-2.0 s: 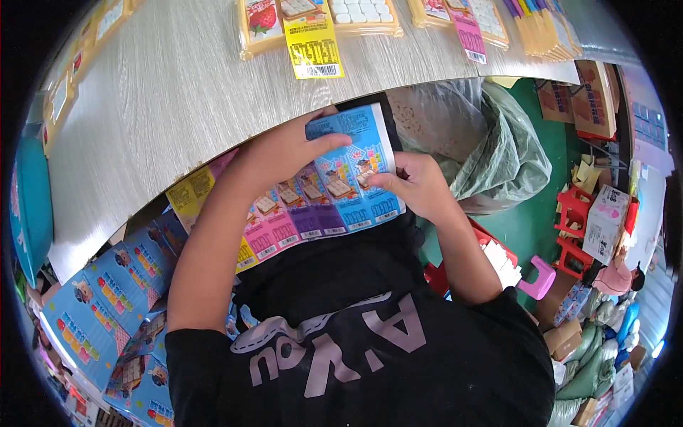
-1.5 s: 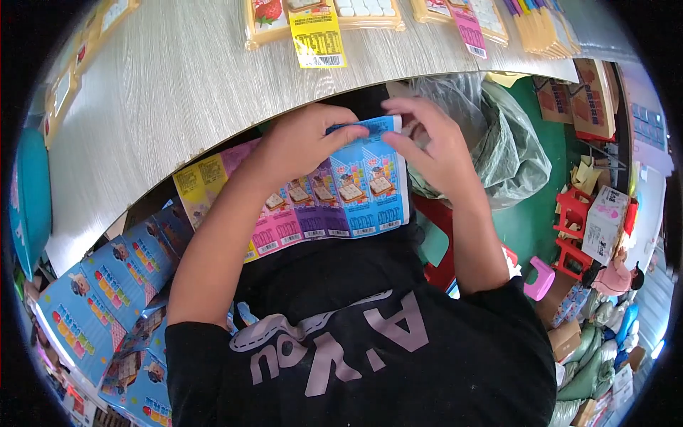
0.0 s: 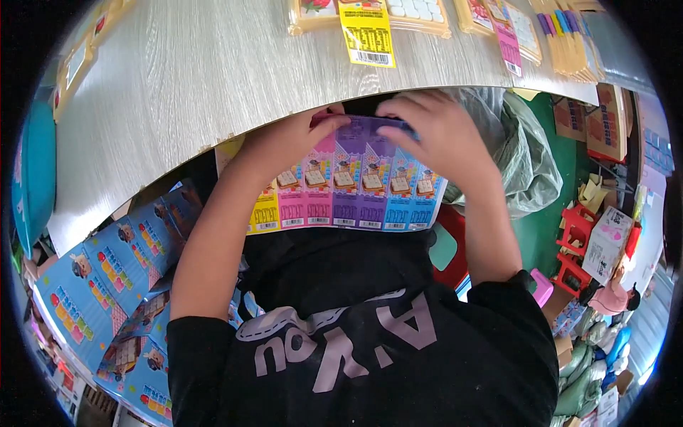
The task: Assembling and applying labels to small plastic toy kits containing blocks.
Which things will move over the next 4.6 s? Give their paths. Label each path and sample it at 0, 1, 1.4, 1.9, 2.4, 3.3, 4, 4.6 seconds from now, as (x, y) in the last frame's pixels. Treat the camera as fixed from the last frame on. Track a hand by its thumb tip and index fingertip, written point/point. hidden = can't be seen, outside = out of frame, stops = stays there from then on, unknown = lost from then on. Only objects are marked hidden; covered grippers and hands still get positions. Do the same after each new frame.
multicolored label sheet: (331, 176) (344, 173) (342, 172) (339, 177) (319, 179) (304, 188) (298, 182) (297, 182)
blue label strip: (426, 187) (445, 187) (439, 188) (423, 154) (409, 173) (385, 172) (376, 173) (376, 174)
purple label strip: (374, 174) (396, 178) (395, 176) (388, 175) (359, 173) (326, 185) (319, 181) (320, 181)
pink label strip: (317, 176) (341, 171) (340, 169) (335, 178) (304, 179) (281, 217) (275, 209) (275, 206)
left hand: (341, 123)/(334, 116) (302, 125)/(288, 107) (284, 125)/(269, 108) (269, 130)/(259, 107) (219, 128)/(205, 106) (349, 123)/(339, 89) (347, 120)/(343, 89) (347, 115)/(335, 79)
right hand: (387, 133)/(391, 112) (337, 119)/(333, 103) (332, 114)/(327, 96) (276, 133)/(270, 108) (352, 122)/(348, 103) (358, 108)/(351, 77) (373, 133)/(367, 110) (367, 129)/(364, 107)

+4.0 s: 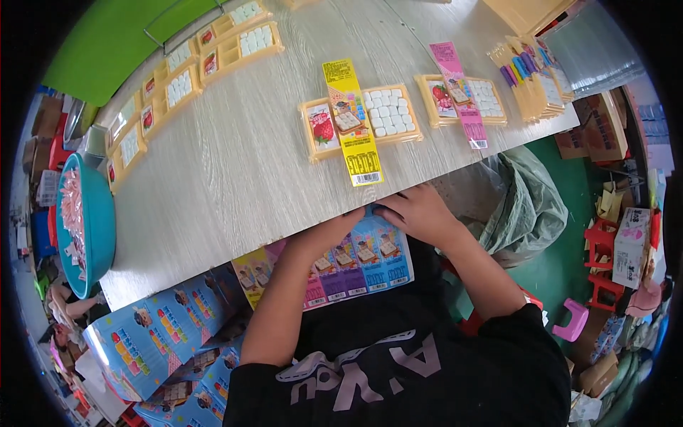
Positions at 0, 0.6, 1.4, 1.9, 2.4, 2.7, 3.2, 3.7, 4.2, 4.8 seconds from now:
blue label strip: (390, 248) (390, 249) (421, 262) (506, 277) (493, 289) (473, 260) (461, 253) (441, 252) (361, 293) (256, 161)
purple label strip: (346, 258) (346, 258) (345, 258) (355, 279) (339, 253) stops
pink label strip: (312, 283) (311, 280) (314, 286) (306, 277) (297, 267) stops
toy tray with yellow label: (360, 121) (360, 121) (360, 121) (360, 121) (368, 115) (374, 104) (381, 104) stops
yellow toy tray with white blocks: (241, 51) (241, 51) (241, 51) (241, 51) (241, 51) (241, 51) (242, 48) (257, 101) (265, 159) (265, 159)
left hand: (362, 207)/(356, 181) (362, 203)/(349, 171) (364, 204)/(359, 184) (369, 237)/(365, 218) (323, 159)/(323, 128) (331, 148)/(336, 118) (284, 89)/(270, 49) (297, 160)/(279, 116) (283, 274)/(263, 229) (286, 243)/(288, 215)
right hand: (383, 216)/(375, 198) (378, 213)/(373, 196) (448, 274)/(453, 265) (557, 277)/(564, 276) (533, 257)/(546, 257) (523, 249)/(537, 248) (508, 243)/(520, 242) (490, 239)/(503, 238) (419, 231)/(431, 225) (238, 109)/(225, 100)

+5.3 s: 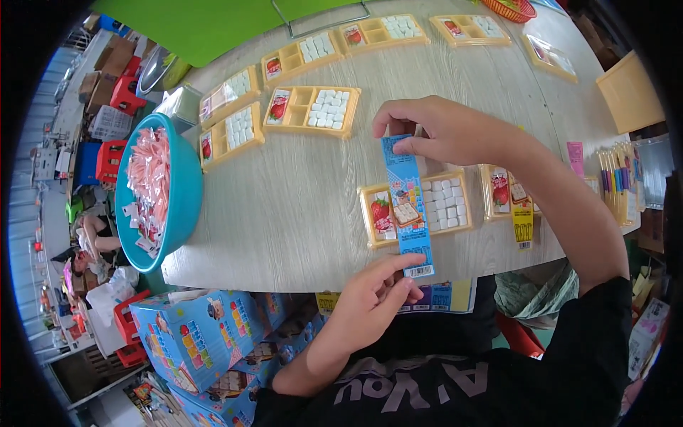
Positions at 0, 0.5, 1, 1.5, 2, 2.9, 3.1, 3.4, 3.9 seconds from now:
blue label strip: (407, 205) (407, 206) (410, 210) (409, 210) (418, 193) (427, 197) (433, 193) (438, 195) (445, 193)
yellow toy tray with white blocks: (416, 208) (416, 208) (416, 208) (416, 210) (427, 192) (439, 193) (439, 194) (441, 192) (446, 192)
left hand: (407, 283)/(420, 257) (409, 281)/(421, 257) (411, 279)/(422, 254) (415, 278)/(425, 256) (387, 294)/(407, 282) (383, 288)/(404, 274) (377, 285)/(397, 273) (360, 274)/(377, 260) (321, 241)/(339, 227)
right hand: (398, 151)/(386, 137) (399, 153)/(385, 140) (400, 158)/(385, 135) (427, 280)/(396, 221) (429, 273)/(405, 195) (441, 263)/(418, 201) (440, 259)/(418, 204) (432, 258)/(414, 207) (441, 256)/(426, 207)

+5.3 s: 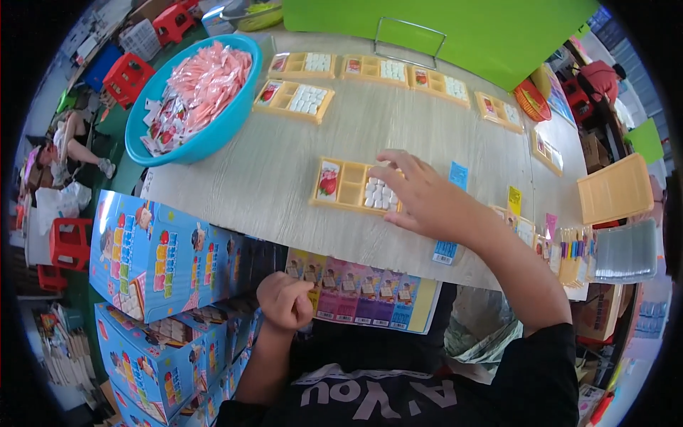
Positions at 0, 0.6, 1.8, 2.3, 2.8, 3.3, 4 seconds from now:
left hand: (304, 284)/(308, 280) (323, 194)/(301, 161) (336, 212)/(314, 177) (343, 214)/(322, 180) (343, 211)/(323, 181) stops
right hand: (391, 215)/(377, 174) (421, 184)/(415, 140) (296, 81)/(290, 72) (252, 51)/(253, 39) (247, 59)/(245, 43) (243, 61)/(241, 50) (250, 62)/(248, 48)

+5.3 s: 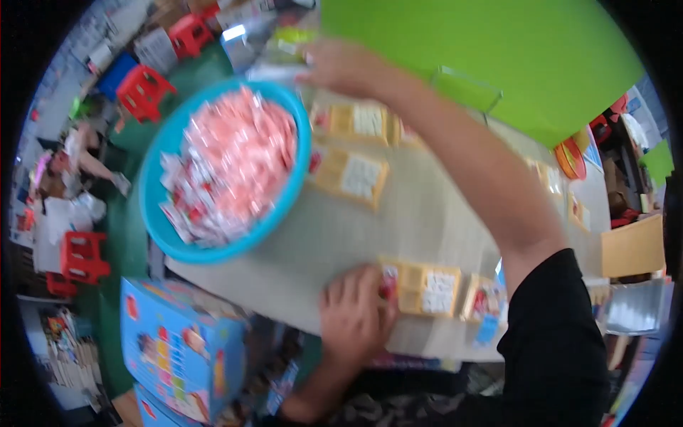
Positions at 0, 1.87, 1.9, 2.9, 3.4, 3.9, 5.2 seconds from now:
multicolored label sheet: (406, 363) (389, 345) (389, 345) (385, 358) (385, 356) (388, 355) (406, 368)
purple label strip: hidden (410, 345) (411, 346) (403, 360) (422, 362) (452, 418) (407, 282)
pink label strip: hidden (374, 354) (374, 354) (367, 370) (369, 369) (373, 372) hidden
left hand: (388, 298)/(375, 269) (408, 308)/(413, 283) (408, 309)/(412, 284) (398, 327)/(396, 300) (399, 330)/(402, 309) (409, 326)/(410, 310) (395, 339)/(400, 321)
right hand: (298, 80)/(299, 50) (424, 313)/(427, 294) (424, 316)/(427, 295) (410, 335)/(410, 325) (434, 376)/(435, 370) (487, 420)/(491, 422) (417, 240)/(417, 222)

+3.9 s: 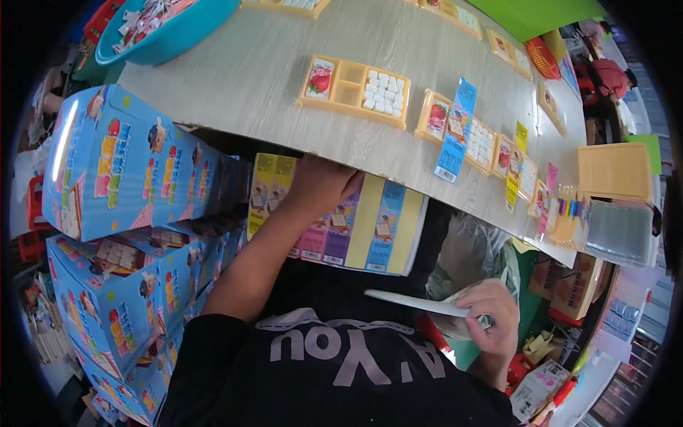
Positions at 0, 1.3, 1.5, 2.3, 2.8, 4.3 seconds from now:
multicolored label sheet: (336, 217) (349, 193) (349, 193) (349, 193) (349, 193) (325, 213)
purple label strip: (416, 303) (355, 79) (355, 80) (352, 86) (377, 68) (377, 68)
pink label strip: (316, 233) hidden hidden hidden (322, 200) (317, 212)
left hand: (360, 176)/(361, 156) (335, 152)/(342, 134) (337, 152)/(344, 135) (335, 151)/(342, 135) (273, 187)/(279, 181) (309, 159)/(305, 156)
right hand: (463, 313)/(470, 313) (364, 43)/(364, 29) (360, 46)/(361, 33) (353, 91)/(342, 27) (381, 62)/(389, 15) (327, 183)/(327, 172)

